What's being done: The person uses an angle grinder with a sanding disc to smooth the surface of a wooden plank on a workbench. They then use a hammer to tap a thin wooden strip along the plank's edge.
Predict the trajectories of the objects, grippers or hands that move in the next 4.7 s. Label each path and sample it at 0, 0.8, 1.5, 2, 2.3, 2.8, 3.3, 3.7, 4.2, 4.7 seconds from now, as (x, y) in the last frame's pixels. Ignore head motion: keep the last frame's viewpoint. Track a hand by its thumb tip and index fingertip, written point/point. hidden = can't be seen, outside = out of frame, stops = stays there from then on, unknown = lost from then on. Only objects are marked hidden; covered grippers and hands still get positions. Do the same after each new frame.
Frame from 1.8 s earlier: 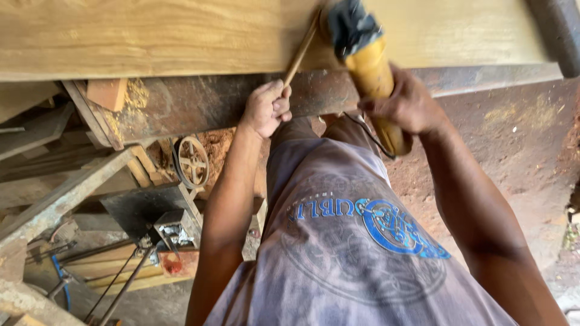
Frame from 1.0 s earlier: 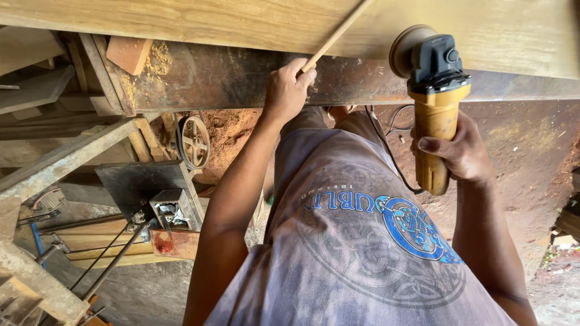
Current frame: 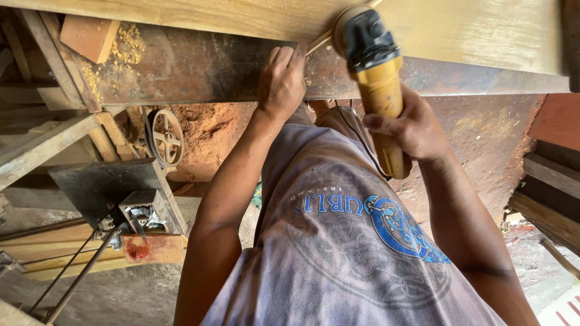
yellow angle grinder: (377, 83) (387, 79) (385, 77) (387, 74) (386, 80) (473, 64) (467, 113) (414, 99) (378, 76) (378, 70)
wooden dowel: (324, 38) (327, 33) (326, 36) (323, 37) (327, 27) (330, 9) (345, 8) (342, 22) (320, 40) (315, 42)
left hand: (300, 56)/(304, 40) (306, 54)/(305, 45) (312, 52)/(308, 52) (308, 57)/(310, 65) (305, 52)/(307, 63) (295, 48)/(285, 69) (308, 13)/(298, 21) (309, 56)/(308, 45) (306, 60)/(306, 55) (305, 57)/(301, 62)
right hand: (366, 119)/(371, 97) (375, 116)/(376, 84) (376, 117)/(379, 85) (379, 113)/(382, 72) (380, 122)/(377, 83) (449, 107)/(451, 80) (448, 145)/(447, 120) (400, 138)/(399, 103) (369, 115)/(374, 81) (370, 111)/(369, 82)

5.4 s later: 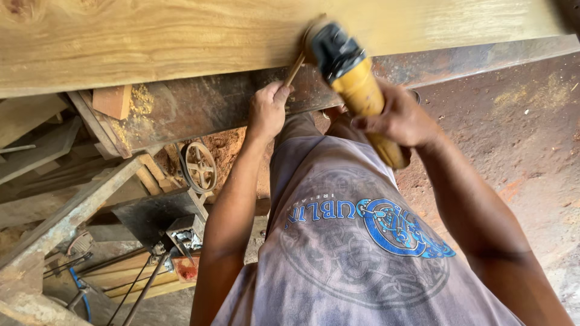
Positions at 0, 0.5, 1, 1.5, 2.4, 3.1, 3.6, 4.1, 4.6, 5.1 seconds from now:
yellow angle grinder: (355, 87) (345, 102) (355, 83) (343, 95) (449, 43) outside outside outside outside outside
wooden dowel: (297, 65) (292, 79) (298, 67) (289, 73) (334, 110) (491, 218) (481, 45) (463, 98) (395, 118) (293, 105)
left hand: (289, 83)/(291, 87) (290, 87)/(295, 93) (282, 81)/(290, 93) (277, 79)/(284, 90) (342, 119)/(349, 118) (479, 196)/(527, 169) (491, 58)/(505, 59) (476, 111)/(479, 98) (414, 128)/(410, 115) (303, 127)/(307, 118)
right hand: (354, 127)/(352, 94) (350, 141)/(347, 107) (358, 121)/(354, 89) (345, 135)/(342, 96) (432, 94)/(436, 71) outside unknown

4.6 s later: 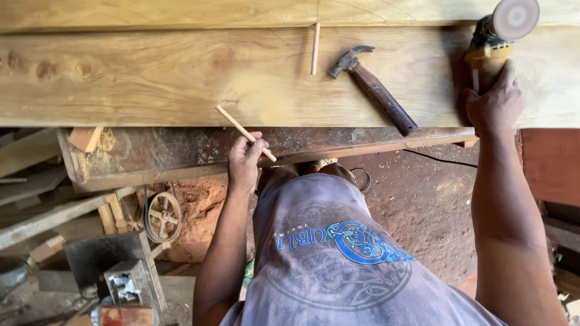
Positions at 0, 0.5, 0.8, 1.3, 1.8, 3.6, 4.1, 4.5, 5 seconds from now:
yellow angle grinder: (492, 53) (478, 63) (478, 63) (478, 63) (478, 63) (478, 63) (478, 63) hidden hidden
wooden dowel: (246, 133) (180, 126) (161, 44) (182, 21) outside hidden (166, 4) outside outside
claw hammer: (373, 88) (373, 88) (373, 88) (373, 88) (373, 88) (373, 88) (373, 88) (354, 73) outside
long narrow wooden strip: (245, 13) (245, 13) (245, 13) outside outside outside outside outside outside
left hand: (260, 140)/(261, 133) (189, 142)/(193, 136) (163, 67)/(143, 42) (169, 35)/(171, 6) outside (204, 15)/(196, 9) (168, 16)/(158, 3) (148, 8)/outside outside
right hand: (468, 96)/(514, 64) (431, 107)/(466, 87) (359, 92)/(372, 82) (439, 98)/(474, 74) (447, 100)/(476, 88) (402, 82)/(428, 63) (443, 92)/(481, 62) (343, 84)/(356, 68) outside

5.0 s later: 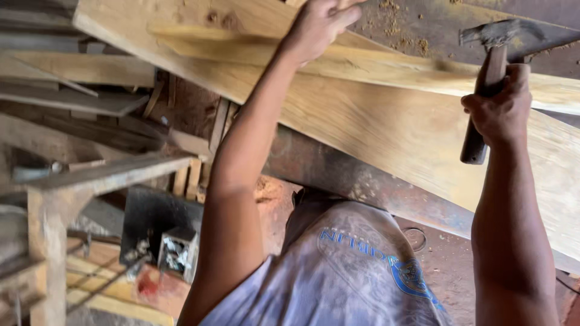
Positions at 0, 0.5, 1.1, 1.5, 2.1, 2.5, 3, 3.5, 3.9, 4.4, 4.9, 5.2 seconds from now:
wooden dowel: (344, 34) (304, 13) (316, 11) (325, 15) (320, 20) (321, 22) (323, 19) (331, 23) (325, 11) (321, 28) (326, 29) (320, 29)
claw hammer: (488, 83) (474, 83) (472, 80) (444, 51) (432, 32) (422, 15) (415, 11) (424, 42) (397, 51) (412, 13) (402, 21) (396, 25)
long narrow wooden strip: (408, 72) (363, 49) (364, 45) (315, 18) stops
left hand: (355, 15)/(358, 12) (314, 25)/(317, 12) (319, 33)/(317, 25) (320, 38)/(315, 34) (319, 37)/(314, 35) (320, 39)/(313, 35) (315, 31)/(319, 27) (325, 38)/(325, 45) (327, 16)/(329, 19) (319, 36)/(316, 34) (324, 39)/(319, 39) (323, 38)/(329, 29)
right hand: (468, 102)/(499, 77) (465, 96)/(490, 65) (461, 97)/(493, 59) (430, 69)/(448, 34) unknown

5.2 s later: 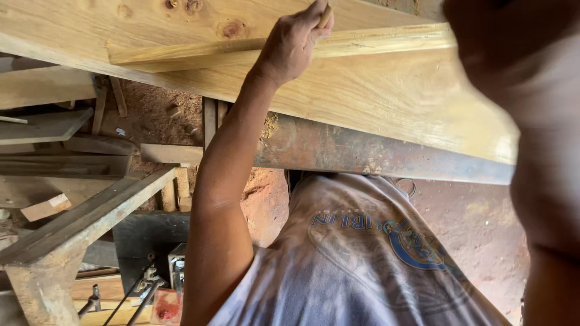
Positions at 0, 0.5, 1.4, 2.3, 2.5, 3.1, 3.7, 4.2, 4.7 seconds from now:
wooden dowel: (324, 17) (328, 40) (321, 15) (322, 30) (316, 21) (306, 19) (325, 43) (309, 8) (312, 27)
claw hammer: (431, 14) (420, 23) hidden (404, 21) (405, 19) (409, 12) (413, 4) (401, 7) (389, 9)
left hand: (329, 28)/(336, 17) (336, 16)/(334, 25) (324, 33)/(319, 41) (316, 24)/(314, 34) (318, 25)/(315, 31) (315, 33)/(311, 40) (320, 31)/(318, 36) (311, 18)/(307, 22) (310, 12)/(306, 16)
right hand: (429, 38)/(432, 16) (422, 35)/(427, 17) (406, 35)/(403, 16) (410, 36)/(401, 9) (408, 37)/(396, 9) (415, 27)/(403, 13) (411, 26)/(406, 23) (409, 25)/(404, 25) (406, 20)/(403, 24)

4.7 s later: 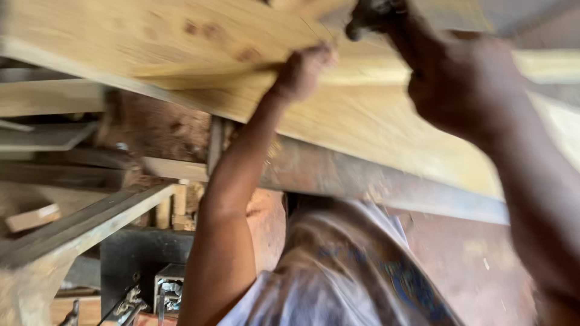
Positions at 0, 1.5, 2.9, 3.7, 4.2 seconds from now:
yellow angle grinder: hidden hidden outside outside (573, 271)
wooden dowel: (330, 51) (338, 42) (315, 71) (372, 113) (401, 165)
claw hammer: (403, 38) hidden (541, 202) outside outside
long narrow wooden strip: (376, 71) (376, 71) (496, 104) (518, 100) (508, 117)
left hand: (328, 37)/(325, 40) (346, 53)/(341, 58) (330, 54)/(329, 47) (440, 94)/(441, 74) (453, 111)/(476, 97)
right hand: (419, 49)/(416, 52) (435, 81)/(435, 44) (463, 182)/(466, 168) (560, 213)/outside (510, 271)/(510, 263)

